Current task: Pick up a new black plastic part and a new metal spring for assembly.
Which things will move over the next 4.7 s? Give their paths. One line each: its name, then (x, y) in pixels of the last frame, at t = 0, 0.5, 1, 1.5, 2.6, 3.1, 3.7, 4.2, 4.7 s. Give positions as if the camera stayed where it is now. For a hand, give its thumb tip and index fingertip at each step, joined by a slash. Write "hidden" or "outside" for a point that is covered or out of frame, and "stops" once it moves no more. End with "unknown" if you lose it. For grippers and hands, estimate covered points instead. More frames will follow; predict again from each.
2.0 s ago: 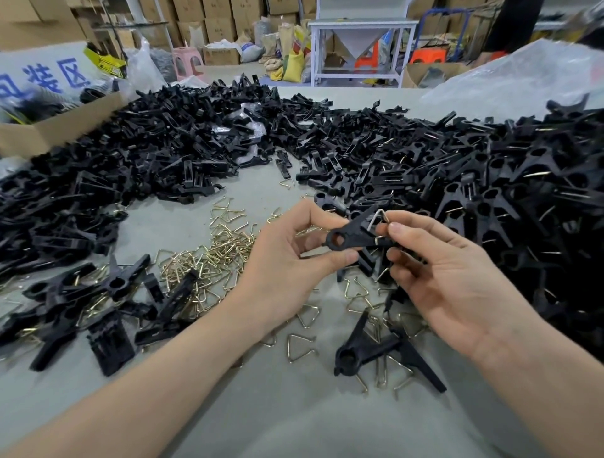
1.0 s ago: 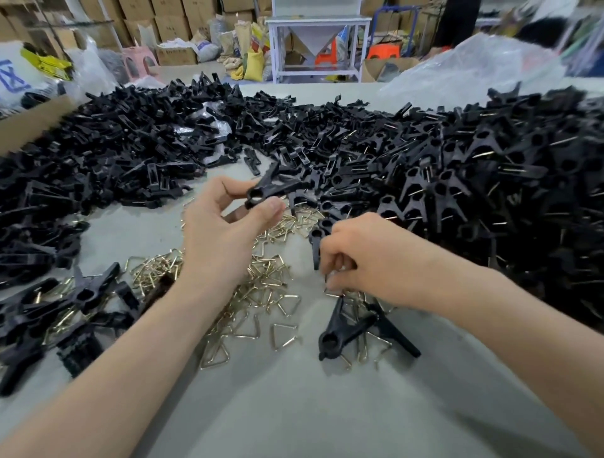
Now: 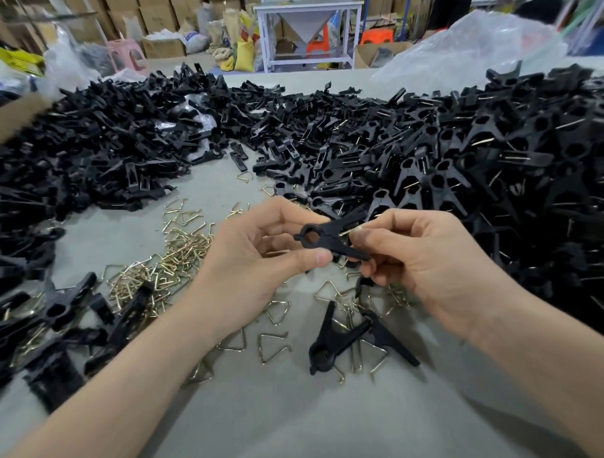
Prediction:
black plastic clip: (330, 236) (328, 237) (329, 240) (335, 236) (326, 249) (324, 249) (334, 240) (329, 247) (328, 230)
brass wire spring: (351, 232) (351, 234) (349, 236) (354, 227) hidden (337, 240) (345, 231) (348, 228) (351, 226)
left hand: (335, 260)/(327, 232) (333, 261)/(329, 237) (336, 263)/(332, 235) (346, 257)/(345, 227) (360, 274)/(351, 214) (362, 269)/(348, 227) (342, 246)/(340, 219) (350, 254)/(344, 220) (336, 243)/(340, 200)
right hand: (342, 242)/(349, 248) (350, 232)/(360, 242) (348, 240)/(362, 246) (378, 209)/(333, 232) (334, 237)/(298, 241) (350, 218)/(293, 242) (353, 207)/(303, 236) (338, 222)/(294, 245) (359, 223)/(352, 236)

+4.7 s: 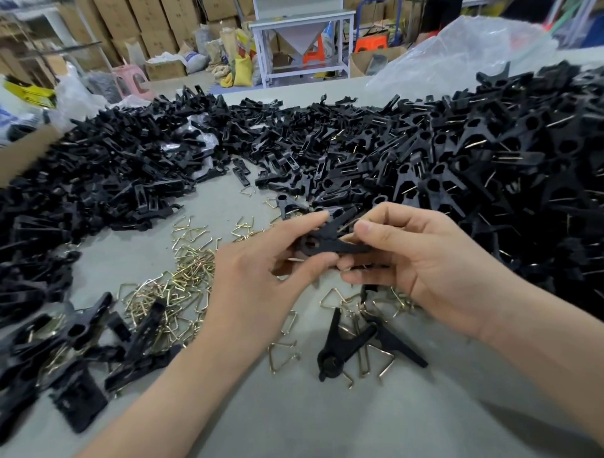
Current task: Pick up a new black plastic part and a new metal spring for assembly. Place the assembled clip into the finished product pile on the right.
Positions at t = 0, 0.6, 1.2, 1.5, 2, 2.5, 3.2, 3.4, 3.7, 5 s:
black plastic clip: (327, 240) (338, 245) (343, 239) (343, 245) (337, 250) (326, 230) outside hidden hidden hidden
brass wire spring: (349, 234) (355, 236) (367, 237) (362, 236) (351, 232) (341, 229) outside hidden hidden hidden
left hand: (336, 251)/(337, 210) (351, 264)/(348, 227) (347, 249)/(350, 211) (352, 258)/(347, 212) (351, 254)/(342, 209) (337, 245)/(332, 197) (299, 250)/(276, 201) (297, 260)/(295, 231) (278, 254)/(279, 250) (300, 231)/(305, 207)
right hand: (357, 232)/(351, 244) (352, 227)/(367, 246) (376, 220)/(334, 230) (368, 219)/(303, 239) (343, 244)/(308, 250) (337, 246)/(330, 186) (576, 99)/outside (568, 145)/outside (316, 205)/(310, 186) (322, 201)/(318, 199)

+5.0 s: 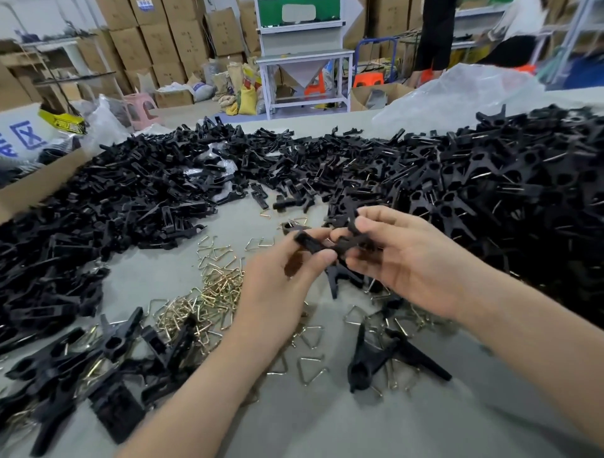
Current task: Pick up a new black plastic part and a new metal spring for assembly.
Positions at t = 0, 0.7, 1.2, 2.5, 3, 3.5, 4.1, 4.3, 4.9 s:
black plastic clip: (351, 234) (344, 246) (344, 248) (354, 253) (353, 251) (353, 253) (355, 255) stops
slotted black plastic clip half: (311, 244) (340, 325) stops
left hand: (330, 251)/(337, 229) (337, 261)/(341, 218) (339, 256)/(348, 233) (350, 263)/(343, 215) (336, 250)/(350, 252) (338, 251)/(341, 253) (340, 253)/(341, 253) (337, 254)/(341, 256) (349, 262)/(350, 261)
right hand: (351, 224)/(348, 222) (364, 250)/(353, 238) (354, 265)/(358, 249) (361, 256)/(347, 236) (355, 261)/(342, 230) (362, 258)/(363, 239) (361, 260)/(363, 250) stops

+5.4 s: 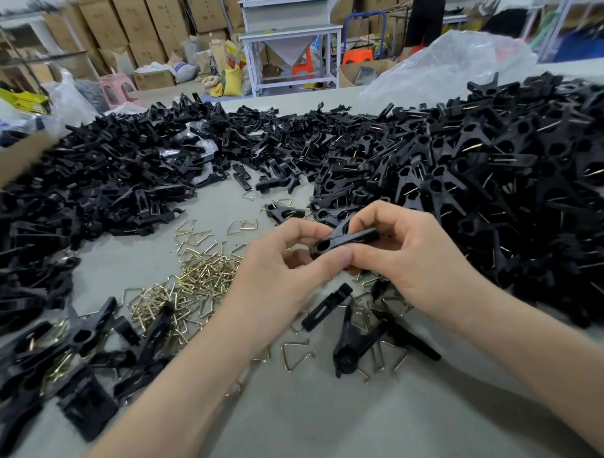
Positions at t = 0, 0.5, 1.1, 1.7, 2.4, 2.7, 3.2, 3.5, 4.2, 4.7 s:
black plastic clip: (341, 240) (286, 208) (254, 197) (302, 221) (313, 228) (317, 230) (325, 236) (327, 230) (336, 248) (329, 251)
brass wire spring: hidden hidden hidden (348, 204) (346, 231) (346, 230) (346, 231) (347, 224) (344, 233) hidden
left hand: (352, 252)/(343, 238) (295, 221)/(289, 209) (250, 205)/(250, 197) (294, 229)/(299, 209) (304, 235)/(308, 212) (310, 240)/(311, 217) (324, 251)/(320, 229) (331, 243)/(326, 218) (335, 257)/(328, 237) (349, 264)/(334, 224)
right hand: (334, 252)/(344, 239) (365, 229)/(338, 221) (275, 284)/(266, 281) (357, 207)/(348, 196) (342, 221)/(346, 223) (348, 219)/(347, 221) (343, 217)/(348, 224) (347, 200)/(331, 218) (336, 243)/(306, 266) (329, 235)/(305, 265)

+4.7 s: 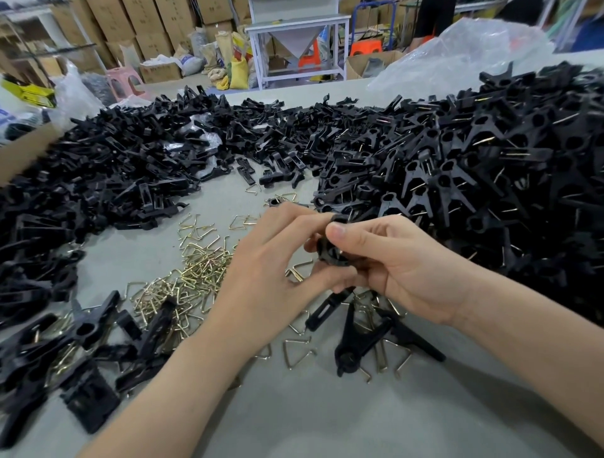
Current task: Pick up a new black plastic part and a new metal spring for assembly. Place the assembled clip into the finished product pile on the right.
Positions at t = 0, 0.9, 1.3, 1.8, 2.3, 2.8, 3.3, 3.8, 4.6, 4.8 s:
black plastic clip: (332, 247) (321, 228) (519, 23) hidden hidden hidden hidden hidden hidden hidden
black plastic clip: hidden hidden hidden hidden (176, 188) (208, 169) (325, 234) (342, 229) (331, 225) (335, 233)
left hand: (353, 261)/(338, 220) (335, 253)/(334, 233) (271, 248)/(238, 208) (238, 240)/(254, 234) (194, 231)/(213, 214) (237, 216)/(211, 187) (329, 256)/(330, 199) (345, 277)/(346, 261) (331, 243)/(334, 233) (332, 245)/(343, 235)
right hand: (332, 232)/(307, 262) (308, 259)/(311, 191) (506, 46)/outside (308, 139)/(304, 130) (181, 191)/(169, 175) (221, 162)/(215, 157) (343, 239)/(338, 237) (361, 214)/(347, 197) (353, 229)/(329, 227) (348, 237)/(334, 243)

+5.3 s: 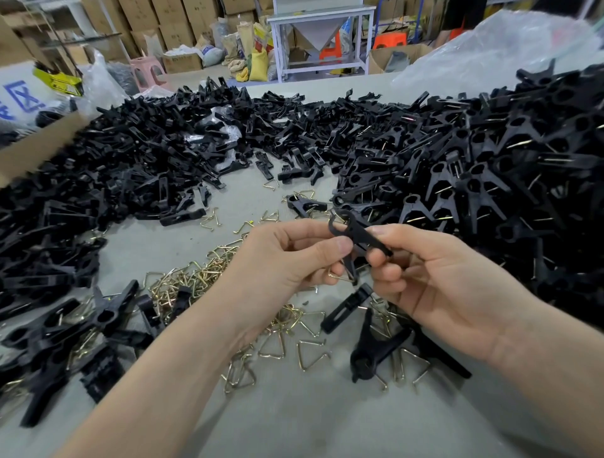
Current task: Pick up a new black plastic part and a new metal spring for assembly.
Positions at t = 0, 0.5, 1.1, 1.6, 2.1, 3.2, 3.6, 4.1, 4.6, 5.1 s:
black plastic clip: (357, 236) (360, 239) (352, 241) (342, 219) (337, 218) (362, 235) (365, 250) (367, 222) (358, 252) (353, 243)
brass wire spring: hidden hidden hidden hidden (373, 213) (384, 238) (382, 254) (371, 260) (362, 265) hidden
left hand: (357, 249)/(367, 233) (359, 251)/(368, 235) (359, 254)/(360, 252) (336, 223)/(343, 231) (337, 226)/(346, 224) (363, 227)/(398, 223) (356, 242)/(393, 248) unknown
right hand: (367, 235)/(350, 239) (366, 234)/(359, 241) (358, 230)/(366, 250) (341, 249)/(342, 250) (369, 224)/(373, 228) (402, 248)/(329, 219) (367, 290)/(313, 231) (361, 262)/(347, 196) (338, 278)/(340, 208) (346, 267)/(339, 194)

